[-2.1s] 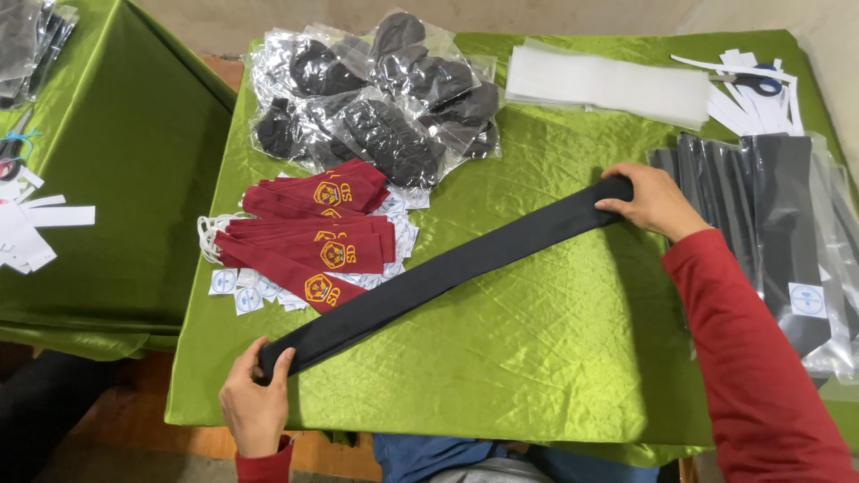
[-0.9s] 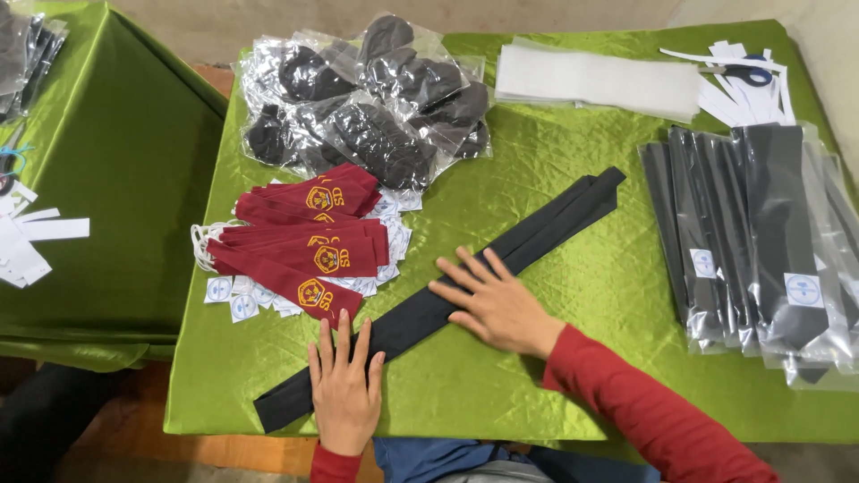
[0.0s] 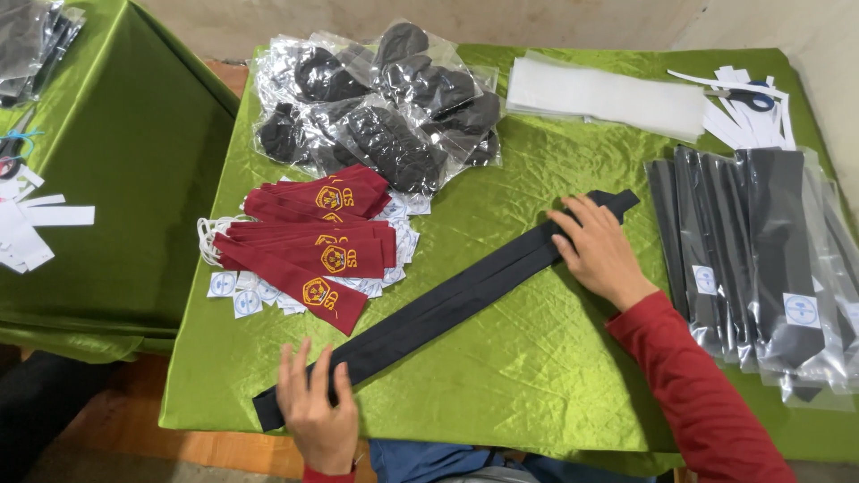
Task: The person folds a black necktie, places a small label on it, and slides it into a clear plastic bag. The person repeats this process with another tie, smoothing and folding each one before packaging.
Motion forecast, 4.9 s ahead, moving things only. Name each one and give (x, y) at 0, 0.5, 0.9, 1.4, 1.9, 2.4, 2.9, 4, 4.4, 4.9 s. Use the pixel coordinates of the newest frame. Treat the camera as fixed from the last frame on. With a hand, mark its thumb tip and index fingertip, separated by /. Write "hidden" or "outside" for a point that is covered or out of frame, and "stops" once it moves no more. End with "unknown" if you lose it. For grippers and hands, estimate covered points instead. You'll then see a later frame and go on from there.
black necktie: (447, 305) (442, 304) (448, 300) (447, 301) (436, 307) (433, 312) (428, 311) (436, 307) stops
left hand: (335, 365)/(324, 347) (307, 407)/(282, 386) (277, 396)/(251, 381) (305, 397)/(277, 380) (361, 370)/(332, 348) (302, 352)/(297, 333) (365, 373)/(354, 342) (395, 363)/(374, 322) (396, 362)/(375, 321) (322, 376)/(276, 367)
right hand: (555, 238)/(551, 209) (607, 210)/(611, 186) (623, 174)/(632, 150) (595, 199)/(602, 177) (522, 250)/(518, 239) (429, 333)/(417, 315) (425, 342)/(412, 311) (448, 327)/(436, 287) (533, 242)/(539, 202) (434, 323)/(427, 297)

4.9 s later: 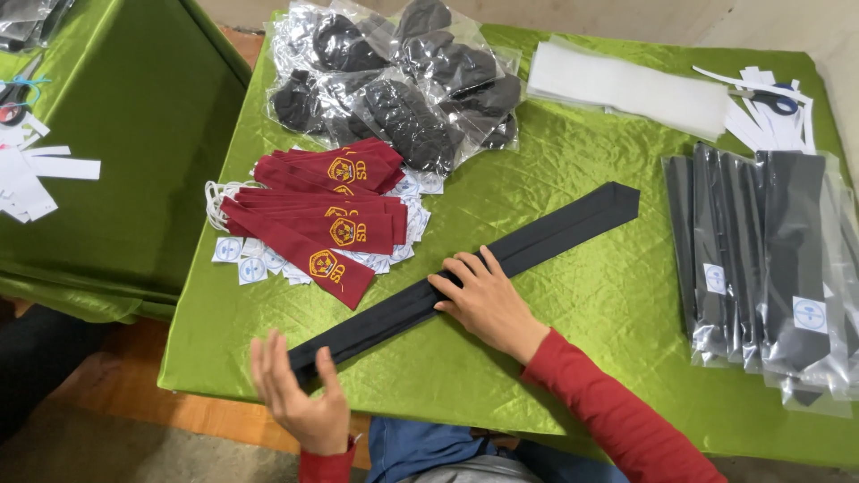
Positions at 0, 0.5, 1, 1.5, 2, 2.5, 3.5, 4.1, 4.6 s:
black necktie: (440, 287) (459, 275) (505, 267) (468, 301) (484, 292) (486, 294) (488, 290) (492, 282) (485, 282)
left hand: (325, 349)/(280, 336) (324, 377)/(289, 350) (520, 388)/(520, 385) (353, 384)/(365, 355) (479, 318)/(469, 296) (462, 290)/(465, 277) (484, 310)/(483, 295) (497, 323)/(495, 305) (497, 320)/(494, 306)
right hand: (439, 305)/(434, 279) (405, 365)/(379, 303) (522, 213)/(540, 238) (575, 186)/(588, 193) (606, 200)/(610, 187) (611, 207)/(605, 201) (594, 177)/(605, 167) (517, 261)/(509, 225) (497, 280)/(482, 248)

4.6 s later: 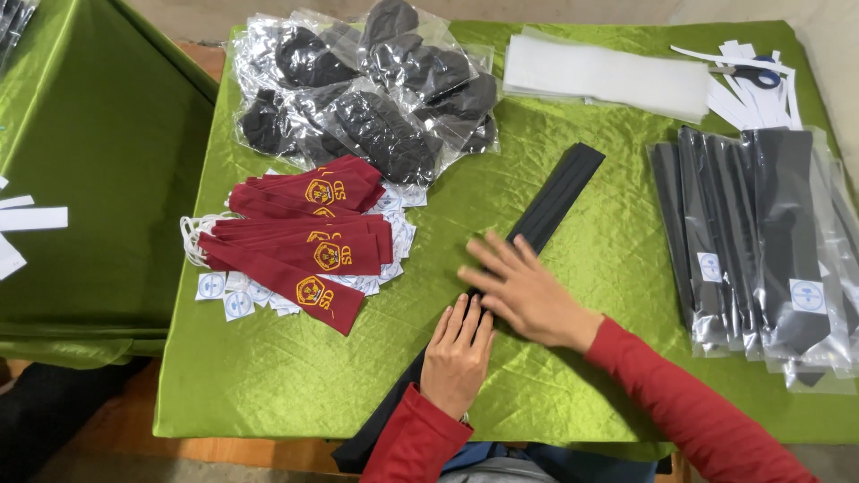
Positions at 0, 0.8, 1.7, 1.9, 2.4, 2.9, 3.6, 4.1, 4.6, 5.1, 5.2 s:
black necktie: (476, 291) (484, 295) (479, 308) (478, 301) (421, 342) (416, 316) (429, 302) (436, 295) (429, 300) (404, 317) (400, 317)
left hand: (492, 329)/(488, 315) (489, 332)/(489, 318) (501, 311)/(463, 258) (495, 316)/(491, 301) (224, 320)/(228, 316) (247, 388)/(196, 393) (280, 395)/(259, 395) (287, 390)/(265, 390) (274, 396)/(260, 416) (108, 480)/outside outside
right hand: (489, 289)/(470, 256) (604, 155)/(601, 138) (495, 277)/(504, 259) (490, 335)/(472, 288) (539, 363)/(537, 368) (586, 214)/(588, 204) (603, 172)/(617, 153) (586, 186)/(612, 136) (587, 181)/(601, 156) (591, 183)/(604, 153) (596, 179)/(609, 152)

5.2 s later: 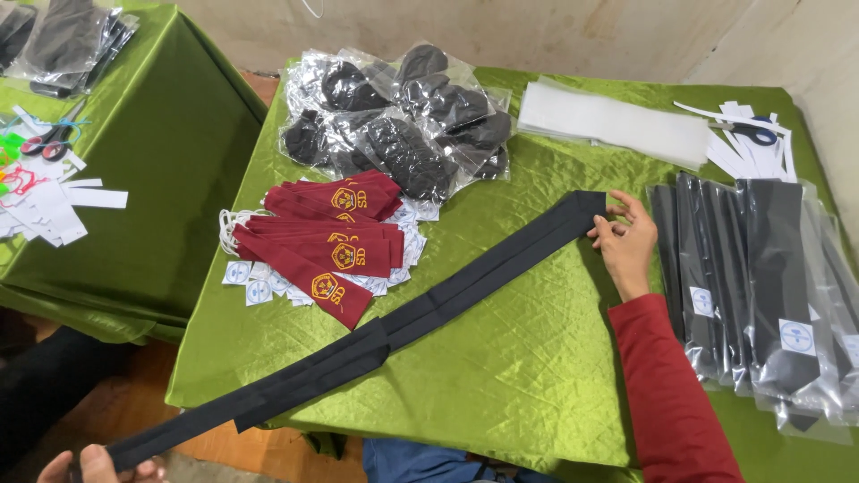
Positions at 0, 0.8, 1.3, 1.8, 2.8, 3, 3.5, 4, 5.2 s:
black necktie: (407, 322) (407, 326) (416, 329) (423, 315) (435, 305) (445, 302) stops
left hand: (89, 452)/(69, 450) (456, 411)/(425, 366) (367, 363)/(380, 322) (367, 346)/(385, 306) (268, 404)/(252, 375) (293, 401)/(274, 376) (288, 397)/(264, 376) (280, 406)/(242, 374) (286, 412)/(254, 383)
right hand: (598, 215)/(611, 192) (443, 391)/(433, 402) (525, 270)/(507, 291) (555, 221)/(522, 248) (609, 193)/(627, 177) (617, 193)/(638, 179) (622, 192)/(636, 180) (624, 187)/(639, 171) (596, 195)/(641, 161)

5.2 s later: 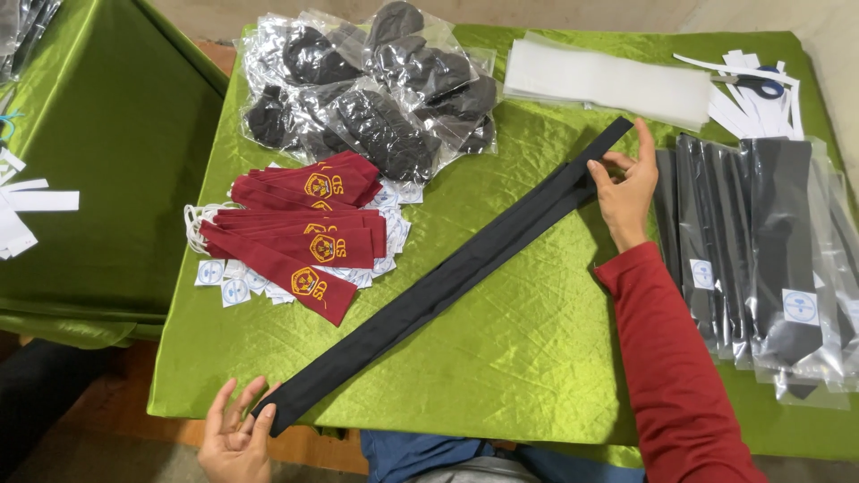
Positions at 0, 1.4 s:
left hand: (273, 407)/(236, 380) (288, 397)/(265, 384)
right hand: (591, 159)/(639, 119) (588, 163)/(590, 165)

